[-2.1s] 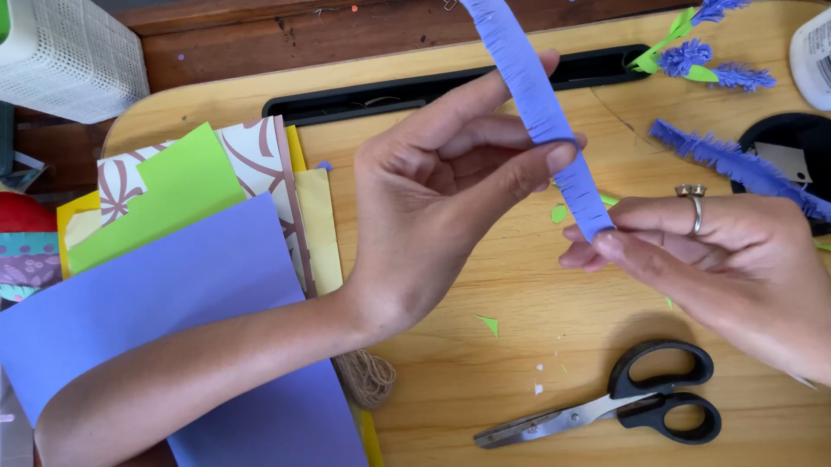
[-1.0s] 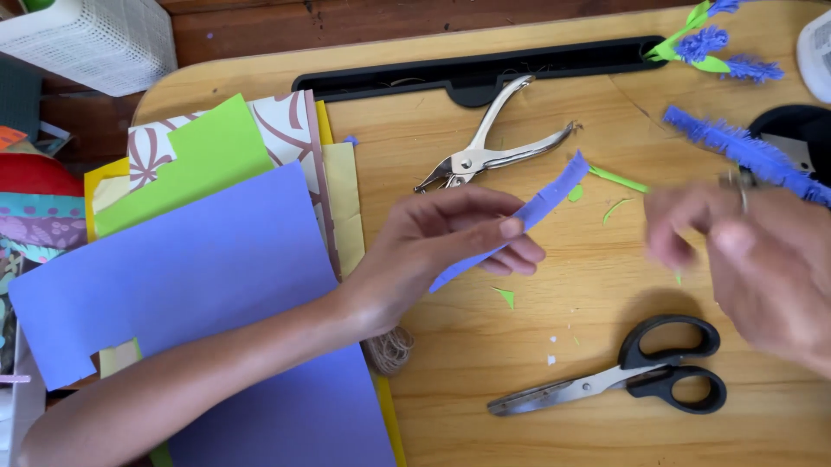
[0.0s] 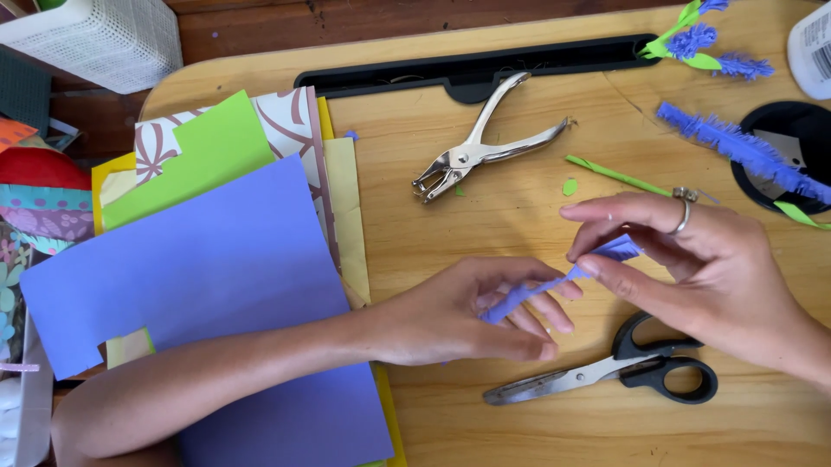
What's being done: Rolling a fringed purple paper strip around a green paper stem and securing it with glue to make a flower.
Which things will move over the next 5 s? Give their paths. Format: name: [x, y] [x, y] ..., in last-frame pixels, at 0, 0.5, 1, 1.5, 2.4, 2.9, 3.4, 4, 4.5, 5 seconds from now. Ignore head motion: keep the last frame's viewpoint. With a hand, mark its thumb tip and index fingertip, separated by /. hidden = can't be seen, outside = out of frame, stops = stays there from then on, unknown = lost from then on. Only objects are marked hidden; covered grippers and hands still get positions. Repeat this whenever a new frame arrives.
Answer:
fringed purple paper strip: [561, 279] [573, 274] [585, 302] [572, 312] [578, 342] [573, 309] [576, 312] [570, 286] [537, 234] [516, 169]
left hand: [547, 352]/[577, 302] [559, 355]/[578, 298] [551, 318]/[552, 302] [529, 307]/[546, 292] [545, 388]/[588, 393] [547, 343]/[555, 331] [548, 327]/[558, 330] [536, 292]/[574, 305] [529, 286]/[555, 223] [498, 232]/[510, 140]
right hand: [597, 270]/[574, 214] [611, 265]/[591, 211] [650, 311]/[674, 276] [657, 310]/[677, 306] [633, 305]/[618, 258] [621, 294]/[610, 245] [627, 303]/[614, 234] [614, 255]/[594, 194] [640, 265]/[608, 142] [570, 288]/[547, 281]

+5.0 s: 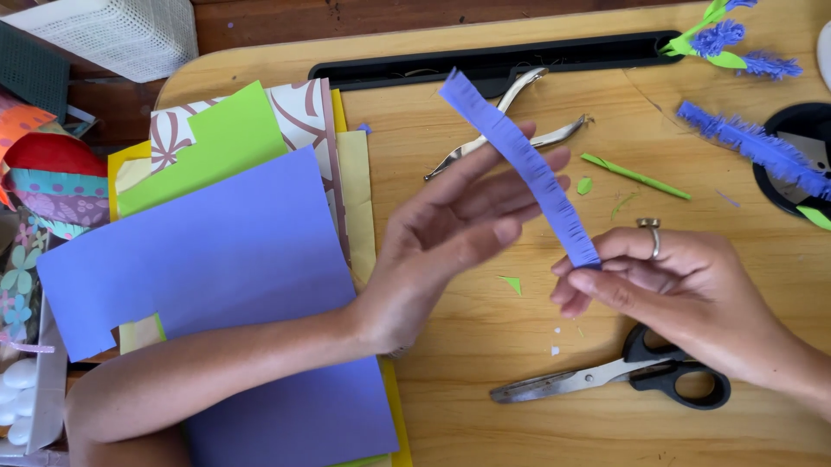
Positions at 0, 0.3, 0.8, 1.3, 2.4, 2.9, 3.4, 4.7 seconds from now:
fringed purple paper strip: [532, 166] [514, 201] [508, 199] [510, 227] [520, 215] [521, 205] [512, 221] [509, 238]
left hand: [514, 229]/[529, 135] [456, 151]/[490, 134] [448, 168]/[439, 76] [436, 137]/[475, 99] [443, 216]/[435, 201] [436, 222]/[439, 224] [422, 243]/[452, 227] [549, 270]/[557, 244]
right hand: [583, 288]/[560, 280] [584, 295]/[567, 291] [599, 287]/[584, 280] [591, 275]/[585, 284] [620, 231]/[655, 287] [605, 249]/[689, 286] [598, 264]/[580, 247] [657, 252]/[607, 251]

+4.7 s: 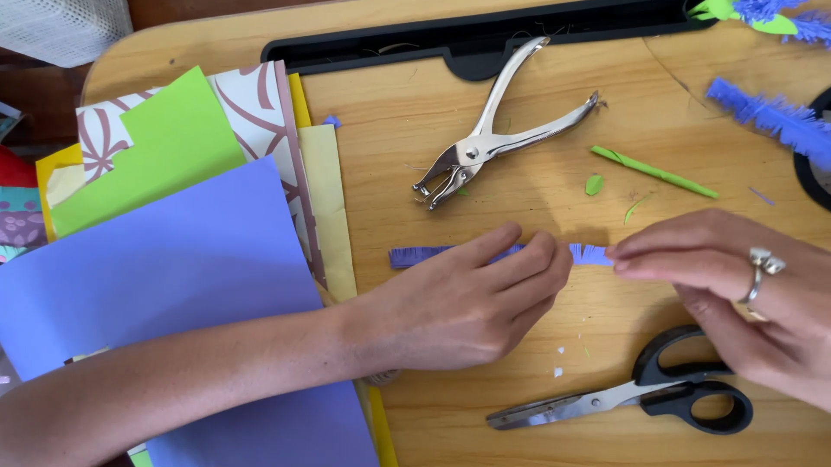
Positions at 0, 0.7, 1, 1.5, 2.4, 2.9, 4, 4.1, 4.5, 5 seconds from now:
fringed purple paper strip: [504, 253] [507, 251] [511, 249] [510, 249] [518, 250] [520, 251] [507, 232] stops
left hand: [551, 296]/[560, 260] [553, 280]/[565, 252] [559, 280]/[574, 252] [543, 286]/[556, 258] [541, 275]/[577, 235] [533, 281]/[557, 243] [438, 280]/[431, 270] [416, 290]/[410, 284] [387, 293]/[393, 265] [389, 273]/[381, 260]
right hand: [681, 271]/[620, 270] [683, 276]/[620, 266] [675, 279]/[609, 265] [691, 284]/[606, 268] [703, 253]/[633, 261] [665, 274]/[587, 249] [739, 199]/[734, 200] [699, 194]/[738, 191] outside/[809, 234] [613, 233]/[620, 183]

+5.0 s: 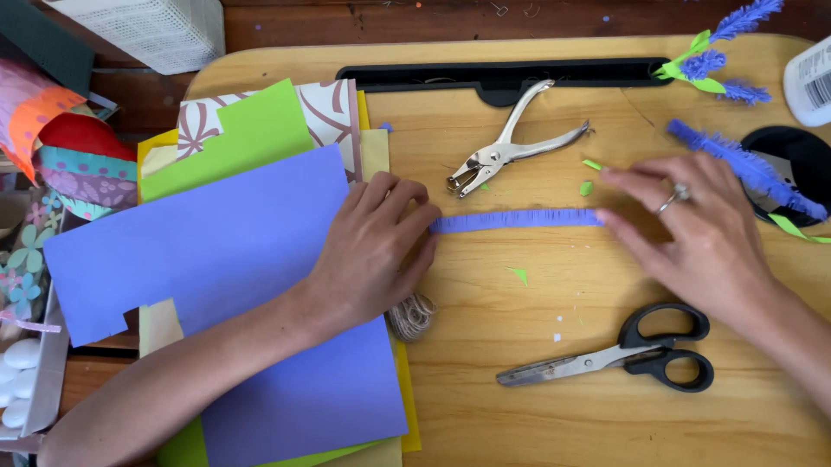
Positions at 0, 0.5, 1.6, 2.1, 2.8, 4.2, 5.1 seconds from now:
rolled green paper stem: [595, 166] [631, 176] [685, 142] [704, 120] [699, 126] [711, 121] [611, 257]
left hand: [432, 232]/[428, 219] [443, 232]/[448, 216] [446, 229]/[451, 210] [447, 229]/[450, 214] [447, 230]/[450, 215] [448, 230]/[451, 215] [593, 281]/[604, 270]
right hand: [602, 219]/[607, 176] [644, 178]/[645, 172] [661, 178]/[658, 158] [678, 159]/[677, 144] [674, 166]/[689, 151] [692, 157]/[679, 146] [632, 261]/[638, 215]

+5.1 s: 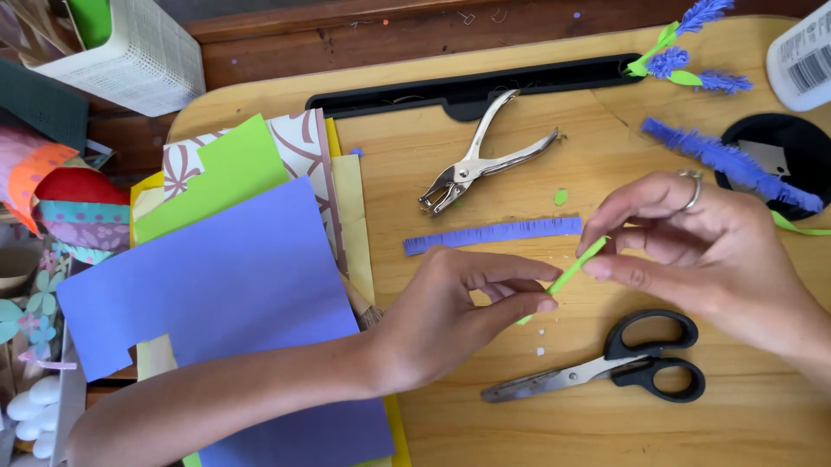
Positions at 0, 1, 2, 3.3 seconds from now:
fringed purple paper strip: [492, 233] [492, 233] [444, 234] [522, 252]
rolled green paper stem: [566, 278] [563, 277] [691, 138] [607, 208]
left hand: [551, 303]/[564, 289] [552, 303]/[559, 299] [551, 221]/[561, 223] [569, 226]/[576, 203]
right hand: [597, 275]/[599, 228] [637, 202]/[574, 221] [696, 143]/[707, 130] [625, 212]/[612, 193]

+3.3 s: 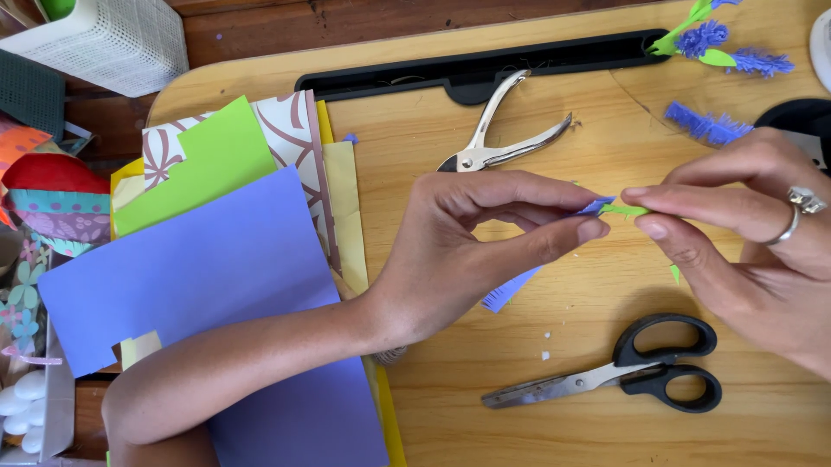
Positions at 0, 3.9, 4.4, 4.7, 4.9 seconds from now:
fringed purple paper strip: [532, 266] [572, 305] [542, 305] [523, 283] [518, 289]
rolled green paper stem: [628, 210] [676, 358] [655, 336] [621, 297] [613, 302]
left hand: [588, 237]/[597, 209] [597, 293]/[611, 276] [585, 277]/[601, 259] [568, 249]/[580, 235] [568, 253]/[581, 243]

